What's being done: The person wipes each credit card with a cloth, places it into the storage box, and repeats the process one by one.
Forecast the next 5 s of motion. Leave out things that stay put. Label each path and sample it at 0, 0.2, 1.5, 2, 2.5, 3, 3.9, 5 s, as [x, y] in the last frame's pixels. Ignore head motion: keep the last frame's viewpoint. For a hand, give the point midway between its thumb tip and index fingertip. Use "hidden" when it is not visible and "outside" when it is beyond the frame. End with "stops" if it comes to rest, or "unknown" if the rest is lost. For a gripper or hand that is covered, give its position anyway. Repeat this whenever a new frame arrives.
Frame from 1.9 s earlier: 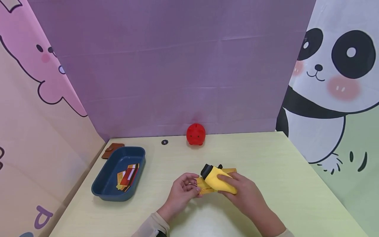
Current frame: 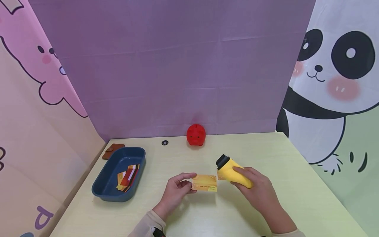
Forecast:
yellow cloth with black trim: [233, 172] [233, 172] [233, 172] [231, 173] [226, 177] [220, 180] [223, 179] [223, 179]
right hand: [240, 174] [240, 174] [239, 175] [237, 176] [232, 180] [229, 183] stops

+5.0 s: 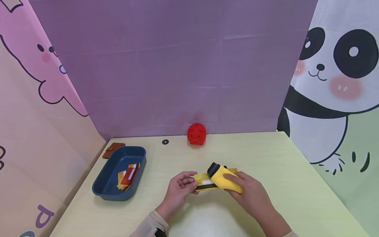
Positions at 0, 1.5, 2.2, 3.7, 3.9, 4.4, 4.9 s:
yellow cloth with black trim: [224, 178] [247, 168] [257, 167] [259, 168] [261, 167] [266, 166] [270, 166]
gold credit card: [205, 182] [175, 156] [132, 151] [126, 177] stops
left hand: [204, 177] [173, 159] [134, 155] [127, 163] [127, 162] [143, 155] [172, 153]
right hand: [231, 182] [252, 171] [262, 169] [264, 170] [265, 169] [270, 168] [274, 167]

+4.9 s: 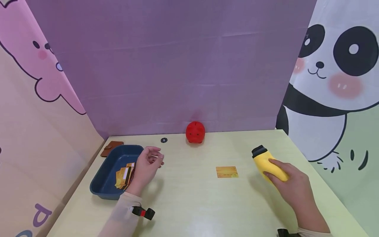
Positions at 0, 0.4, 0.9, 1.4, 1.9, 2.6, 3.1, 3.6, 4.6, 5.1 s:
left hand: [170, 151] [187, 152] [203, 157] [213, 162] [219, 166] [224, 169] [226, 171] [225, 170] [223, 172] [219, 168]

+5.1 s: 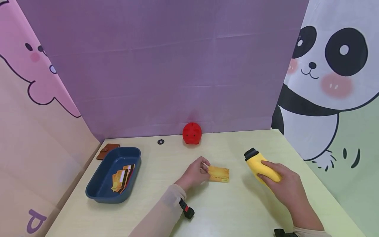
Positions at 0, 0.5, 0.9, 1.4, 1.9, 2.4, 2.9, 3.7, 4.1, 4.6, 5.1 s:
yellow cloth with black trim: [261, 167] [257, 167] [251, 168] [240, 171] [227, 175] [216, 179] [213, 181] [220, 178] [214, 181] [217, 180] [223, 177]
gold credit card: [219, 174] [211, 175] [209, 177] [206, 180] [207, 181] [207, 181] [206, 180] [206, 180] [207, 181] [207, 180] [204, 179]
left hand: [216, 169] [209, 169] [206, 170] [202, 176] [203, 177] [205, 177] [203, 176] [202, 176] [205, 177] [204, 177] [201, 175]
right hand: [265, 167] [261, 168] [255, 170] [246, 173] [234, 178] [224, 183] [223, 185] [228, 182] [223, 185] [225, 184] [232, 180]

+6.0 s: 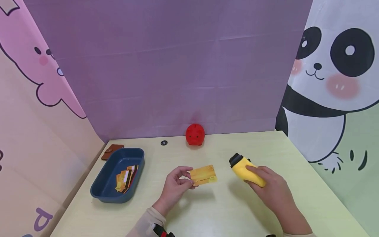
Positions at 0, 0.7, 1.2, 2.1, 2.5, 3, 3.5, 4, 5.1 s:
yellow cloth with black trim: [246, 170] [251, 169] [250, 169] [248, 170] [245, 170] [234, 171] [225, 173] [215, 179] [217, 179]
gold credit card: [203, 175] [187, 162] [185, 163] [186, 168] [192, 170] [199, 173] [203, 175] [206, 177] [205, 178]
left hand: [200, 173] [185, 161] [184, 161] [185, 161] [191, 164] [196, 167] [200, 169] [204, 171] [204, 173]
right hand: [252, 173] [257, 172] [257, 172] [254, 173] [251, 172] [241, 173] [233, 176] [225, 183] [227, 181]

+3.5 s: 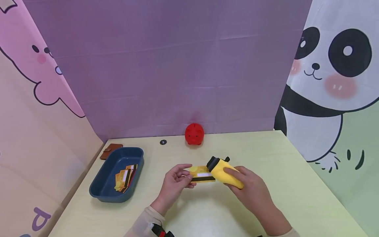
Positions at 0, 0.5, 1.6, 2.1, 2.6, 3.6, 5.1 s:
yellow cloth with black trim: [224, 172] [214, 178] [216, 178] [220, 176] [232, 171] [257, 165] [277, 168]
gold credit card: [202, 174] [205, 176] [205, 178] [204, 176] [199, 171] [157, 154] [122, 178]
left hand: [199, 168] [203, 171] [203, 172] [202, 171] [196, 169] [156, 157] [126, 164]
right hand: [232, 175] [224, 182] [226, 180] [230, 179] [240, 173] [263, 168] [281, 170]

